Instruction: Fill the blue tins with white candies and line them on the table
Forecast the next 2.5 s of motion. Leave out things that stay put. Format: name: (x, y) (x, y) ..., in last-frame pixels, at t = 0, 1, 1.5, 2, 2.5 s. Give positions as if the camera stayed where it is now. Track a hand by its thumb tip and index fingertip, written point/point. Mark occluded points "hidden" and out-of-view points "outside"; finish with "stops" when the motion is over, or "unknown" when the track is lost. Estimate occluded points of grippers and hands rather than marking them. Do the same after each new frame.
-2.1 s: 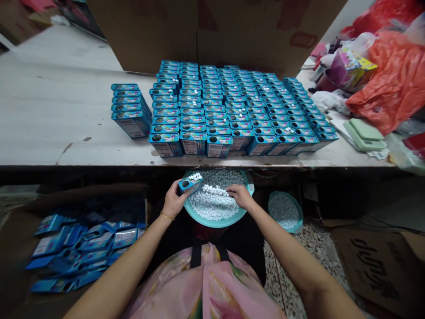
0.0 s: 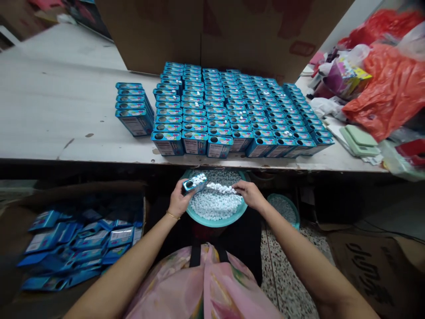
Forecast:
metal scoop: (222, 189) (232, 182) (229, 186) (230, 189) (221, 197)
blue candy tin: (195, 183) (206, 189) (207, 189) (201, 187) (189, 187)
left hand: (195, 190)/(190, 181) (206, 196)/(202, 185) (207, 195)/(204, 185) (198, 193)/(198, 182) (184, 196)/(185, 185)
right hand: (236, 189)/(230, 188) (250, 186)/(240, 183) (243, 190)/(236, 188) (246, 191)/(238, 190) (237, 197)/(229, 196)

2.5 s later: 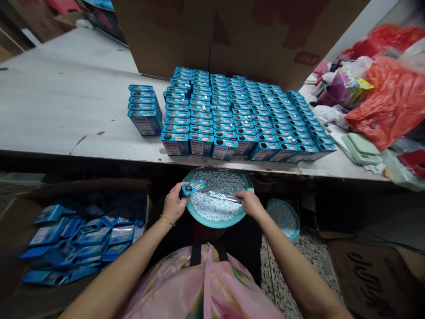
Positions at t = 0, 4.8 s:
blue candy tin: (194, 187) (156, 99)
left hand: (189, 195)/(190, 184) (127, 198)/(126, 199)

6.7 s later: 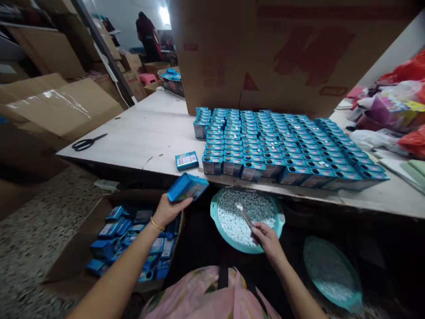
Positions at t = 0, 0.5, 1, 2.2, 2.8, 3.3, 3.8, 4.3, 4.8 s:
metal scoop: (246, 218) (247, 214) (260, 221) (258, 211) (261, 216) (256, 208) (246, 213) (252, 205) (251, 203)
blue candy tin: (187, 188) (230, 211) (226, 214) (236, 203) (242, 214) (244, 210) (227, 197) (233, 201) (235, 203)
left hand: (191, 201)/(189, 193) (232, 213)/(224, 202) (225, 226)/(223, 206) (233, 200)/(235, 199) (242, 219)/(241, 205) (240, 216)/(243, 205) (228, 204)/(225, 195) (231, 206)/(232, 196) (233, 209)/(236, 199)
right hand: (254, 227)/(252, 227) (257, 224)/(252, 221) (274, 223)/(271, 224) (270, 218)/(264, 215) (274, 222)/(267, 219) (266, 210)/(264, 214) (249, 217)/(245, 215) (265, 209)/(259, 207) (267, 206)/(263, 207)

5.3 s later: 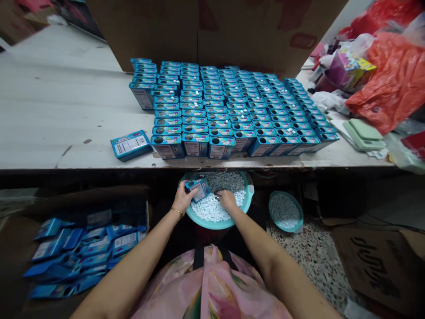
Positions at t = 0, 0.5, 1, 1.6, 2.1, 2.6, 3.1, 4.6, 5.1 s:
metal scoop: (216, 195) (224, 191) (220, 192) (210, 195) (226, 192) (218, 190) hidden (232, 189) (236, 195)
blue candy tin: (197, 188) (196, 188) (210, 191) (190, 188) (199, 187) (207, 190) (193, 188) (201, 200) (103, 143)
left hand: (197, 189)/(191, 181) (196, 194)/(192, 183) (205, 199)/(208, 187) (188, 192)/(180, 185) (199, 193)/(195, 183) (203, 197)/(205, 186) (193, 194)/(188, 184) (188, 205)/(199, 194) (111, 150)/(95, 132)
right hand: (219, 196)/(215, 195) (237, 194)/(232, 192) (229, 192)/(228, 194) (216, 198)/(211, 197) (240, 194)/(231, 191) (229, 190)/(228, 192) unknown

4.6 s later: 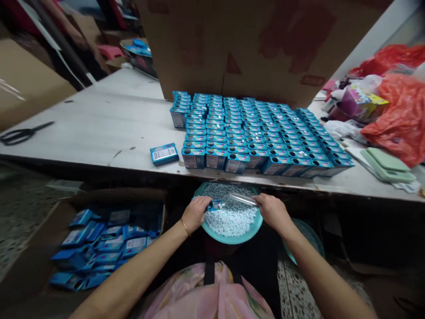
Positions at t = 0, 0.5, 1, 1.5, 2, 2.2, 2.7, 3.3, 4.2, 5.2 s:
metal scoop: (244, 199) (248, 207) (240, 213) (235, 209) (238, 212) (237, 209) (228, 206) (235, 197) (236, 196) (227, 209)
blue candy tin: (215, 206) (156, 147) (172, 120) (175, 122) stops
blue candy tin: (164, 154) (164, 154) (164, 154) (166, 163) (177, 196) (179, 223) (184, 227) (203, 201) (221, 206) (202, 197)
left hand: (202, 209)/(213, 200) (158, 153)/(150, 139) (169, 125)/(160, 114) (170, 165)/(162, 152) (176, 191)/(168, 178) (182, 212)/(183, 206) (181, 222)/(180, 215) (197, 201)/(199, 194) (216, 213)/(218, 200) (205, 204)/(200, 196)
right hand: (259, 202)/(250, 200) (260, 211)/(253, 209) (251, 218)/(245, 216) (248, 213)/(240, 211) (251, 215)/(243, 212) (250, 212)/(243, 211) (232, 209)/(228, 207) (248, 204)/(241, 200) (242, 191)/(238, 192) (231, 212)/(226, 211)

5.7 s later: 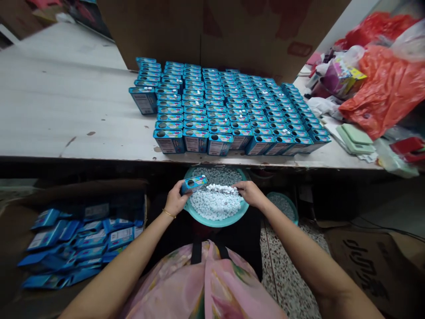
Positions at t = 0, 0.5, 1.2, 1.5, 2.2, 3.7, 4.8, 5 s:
metal scoop: (222, 189) (213, 186) (231, 186) (227, 186) (216, 185) (215, 191) (230, 195) (216, 197)
left hand: (193, 193)/(190, 182) (199, 195)/(200, 184) (193, 190)/(190, 180) (193, 189)/(188, 181) (199, 193)/(198, 183) (190, 187)/(184, 179) (191, 195)/(190, 184) (190, 194)/(187, 185)
right hand: (238, 190)/(228, 189) (227, 184)/(223, 185) (245, 186)/(240, 188) unknown

